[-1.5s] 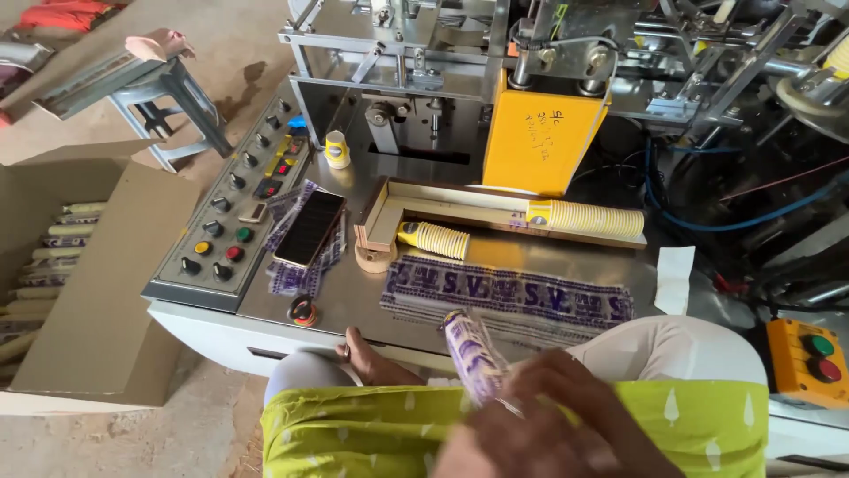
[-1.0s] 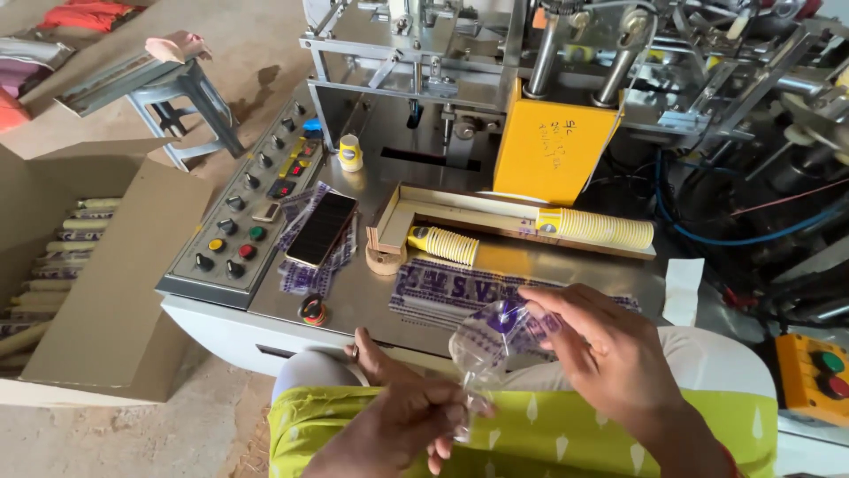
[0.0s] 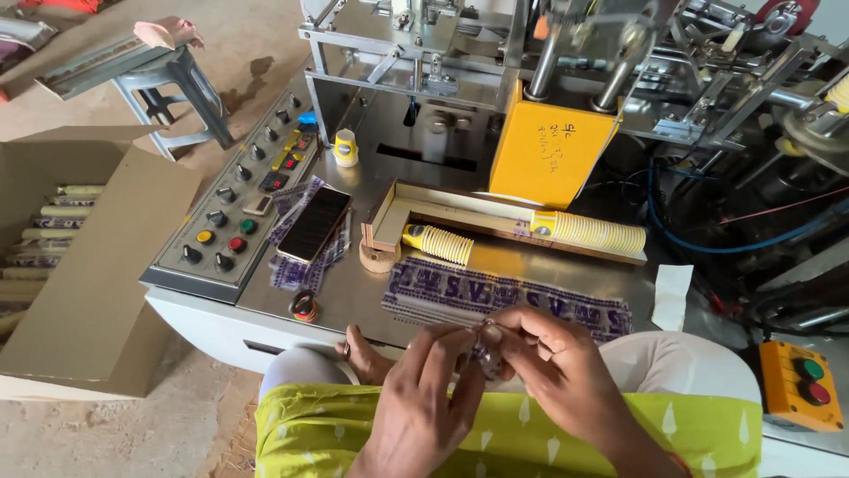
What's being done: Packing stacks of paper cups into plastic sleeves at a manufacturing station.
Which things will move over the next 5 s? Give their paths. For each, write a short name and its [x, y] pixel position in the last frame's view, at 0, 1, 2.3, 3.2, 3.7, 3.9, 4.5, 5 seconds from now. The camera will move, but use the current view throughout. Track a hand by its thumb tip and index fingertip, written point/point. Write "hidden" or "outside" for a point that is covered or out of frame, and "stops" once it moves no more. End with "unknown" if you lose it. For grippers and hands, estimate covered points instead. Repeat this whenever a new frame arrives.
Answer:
sleeved pack of paper cups: [488, 356] [482, 358] outside hidden hidden hidden hidden hidden
medium stack of yellow paper cups: [589, 232] [589, 232] hidden [449, 186] [449, 186] [449, 186] [449, 186] [468, 190]
short stack of yellow paper cups: [439, 243] [439, 243] [439, 243] [446, 229] [535, 203] [549, 211] hidden hidden
left hand: [474, 366]/[469, 342] [451, 369]/[468, 363] outside [440, 331]/[444, 320] [437, 332]/[442, 321] [438, 332]/[443, 321] [435, 332]/[441, 323] [432, 340]/[440, 334]
right hand: [494, 343]/[483, 338] [506, 386]/[503, 362] unknown

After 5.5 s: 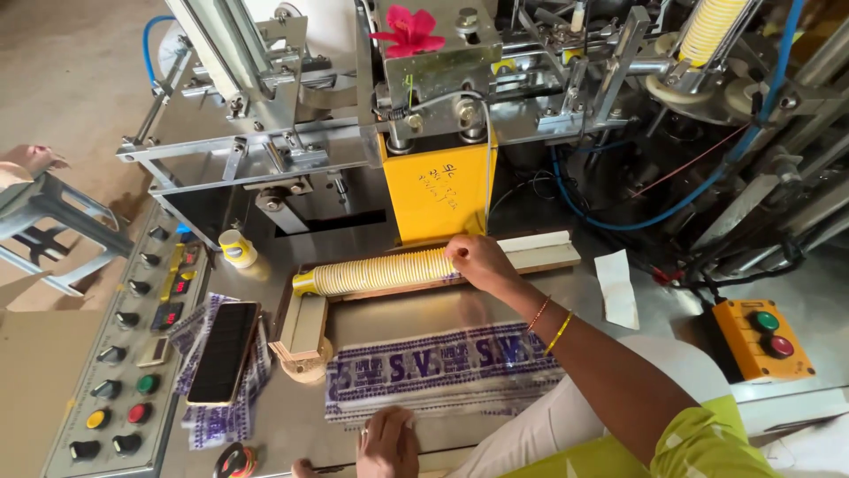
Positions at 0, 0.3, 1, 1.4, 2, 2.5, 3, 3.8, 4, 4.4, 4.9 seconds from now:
medium stack of yellow paper cups: [377, 274] [356, 280] [368, 278] stops
few nested yellow paper cups: hidden [444, 267] [461, 261] [473, 258] stops
purple-printed clear plastic sleeve: [451, 358] [451, 358] [446, 362] [449, 365] [448, 341] [456, 363] [451, 384] [436, 396] [435, 398] [434, 412] [405, 451]
left hand: [404, 428]/[407, 413] [414, 391]/[400, 367] [418, 393]/[404, 369] [407, 387]/[405, 382] [351, 392]/[354, 387] [407, 384]/[386, 407] [381, 383]/[364, 399] [369, 361]/[371, 362] [376, 366]/[381, 363] [360, 371]/[359, 364] [325, 372]/[322, 381]
right hand: [451, 256]/[447, 255] [458, 259]/[454, 253] [439, 260]/[440, 258] [479, 262]/[478, 243] [455, 310]/[451, 305] [391, 380]/[405, 369] [394, 373]/[408, 368] [391, 376]/[408, 374] [394, 366]/[412, 368] [381, 391]/[398, 389] [461, 270]/[463, 273]

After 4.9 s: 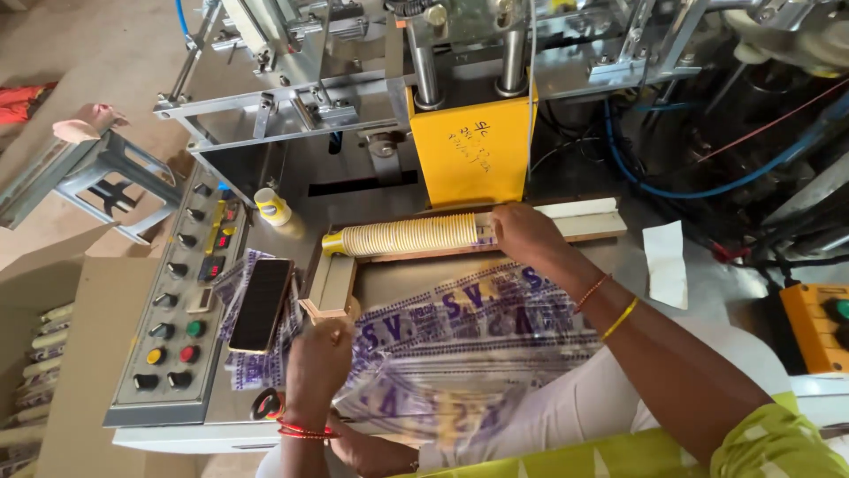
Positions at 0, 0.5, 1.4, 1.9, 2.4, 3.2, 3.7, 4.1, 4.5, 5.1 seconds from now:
medium stack of yellow paper cups: [403, 238] [412, 239] outside outside outside outside outside outside outside outside
purple-printed clear plastic sleeve: [424, 405] [440, 375] [416, 442] [430, 448] [443, 453] [424, 448] outside outside outside outside
left hand: [350, 325]/[348, 333] [367, 259]/[358, 259] [394, 370]/[400, 355] unknown
right hand: [492, 231]/[493, 234] [490, 237]/[499, 243] outside/[463, 372] unknown

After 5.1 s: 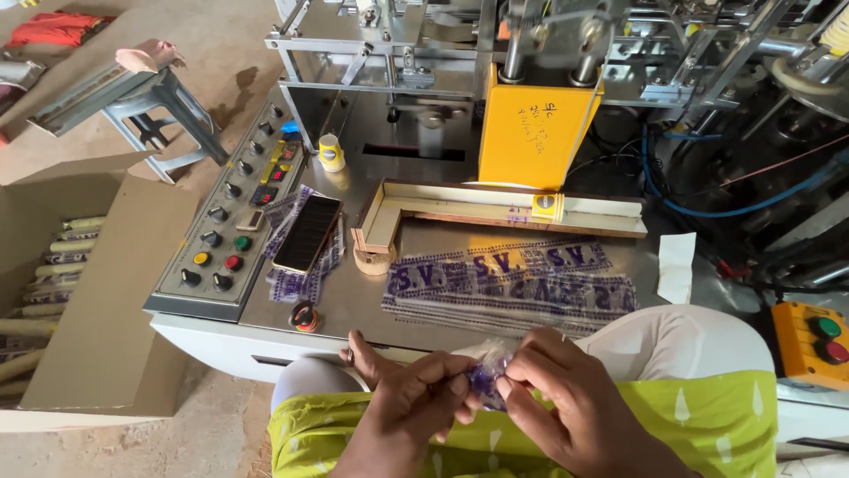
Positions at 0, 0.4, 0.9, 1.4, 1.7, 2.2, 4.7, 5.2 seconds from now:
medium stack of yellow paper cups: [491, 372] [482, 374] [459, 365] [507, 388] [176, 274] hidden hidden hidden
purple-printed clear plastic sleeve: [488, 377] [479, 378] [462, 368] [513, 391] [176, 274] hidden hidden hidden
long stack of yellow paper cups: hidden hidden hidden hidden hidden hidden outside [590, 146]
left hand: [459, 387]/[477, 376] [446, 380]/[469, 376] [408, 352]/[420, 337] [484, 416]/[445, 345] [252, 341]/[238, 322] [76, 366]/[94, 347] unknown
right hand: [507, 393]/[519, 388] [508, 412]/[508, 408] [512, 395]/[528, 414] [643, 365]/[615, 382] [503, 378]/[490, 389] [411, 361]/[403, 336] outside [493, 196]/[532, 174]

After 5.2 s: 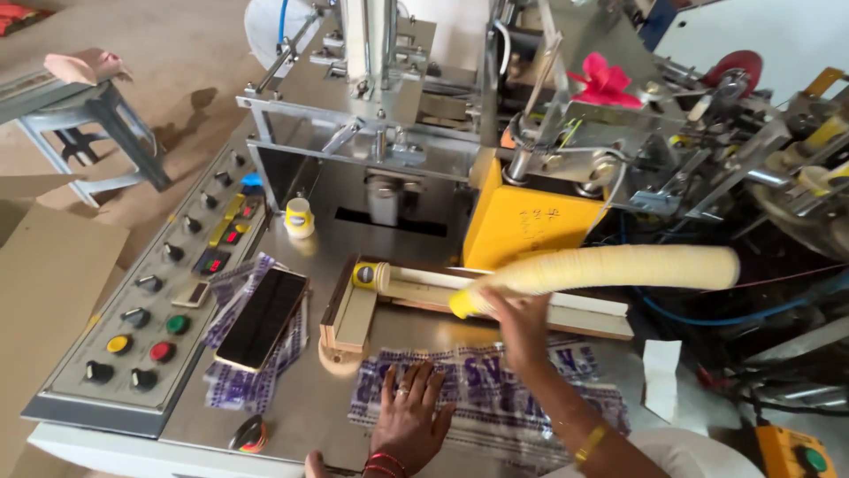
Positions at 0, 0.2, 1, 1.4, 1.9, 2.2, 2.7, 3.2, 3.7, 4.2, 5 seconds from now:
purple-printed clear plastic sleeve: [484, 364] [484, 364] [484, 364] [484, 364] [484, 364] [468, 388] [453, 375] [468, 382] [469, 377] [503, 409] [467, 354]
long stack of yellow paper cups: [597, 268] [516, 272] [486, 293] [492, 294] [491, 286] [482, 286] [474, 293] stops
short stack of yellow paper cups: hidden hidden hidden hidden hidden hidden [605, 317] [586, 315] stops
left hand: [450, 405]/[435, 371] [449, 405]/[436, 371] [439, 380]/[419, 340] [431, 334]/[408, 295] [430, 392]/[386, 359] [423, 408]/[370, 374] [392, 416]/[361, 400] [440, 412]/[431, 384] [428, 416]/[433, 413] [463, 410]/[448, 420] [394, 358]/[399, 362]
right hand: [486, 294]/[524, 270] [433, 277]/[467, 264] [575, 311]/[581, 305] [575, 311]/[571, 302] [537, 307]/[541, 284] [518, 317]/[523, 287] [547, 311]/[545, 295] [486, 393]/[483, 380] [498, 369]/[490, 361] [469, 387]/[479, 385] [451, 432]/[468, 434]

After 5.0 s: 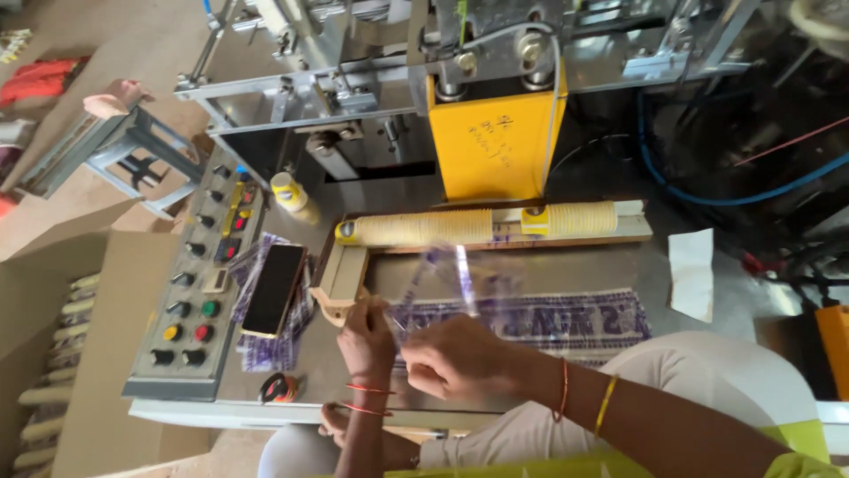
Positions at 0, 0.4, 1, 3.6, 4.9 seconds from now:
purple-printed clear plastic sleeve: [451, 281] [421, 299] [428, 310] outside outside
long stack of yellow paper cups: [415, 228] [415, 228] [500, 421] outside outside
left hand: [375, 299]/[383, 302] [362, 248]/[361, 247] [454, 371]/[461, 362] outside outside
right hand: [417, 358]/[434, 358] [479, 233]/[495, 226] [502, 399]/[502, 340] outside outside

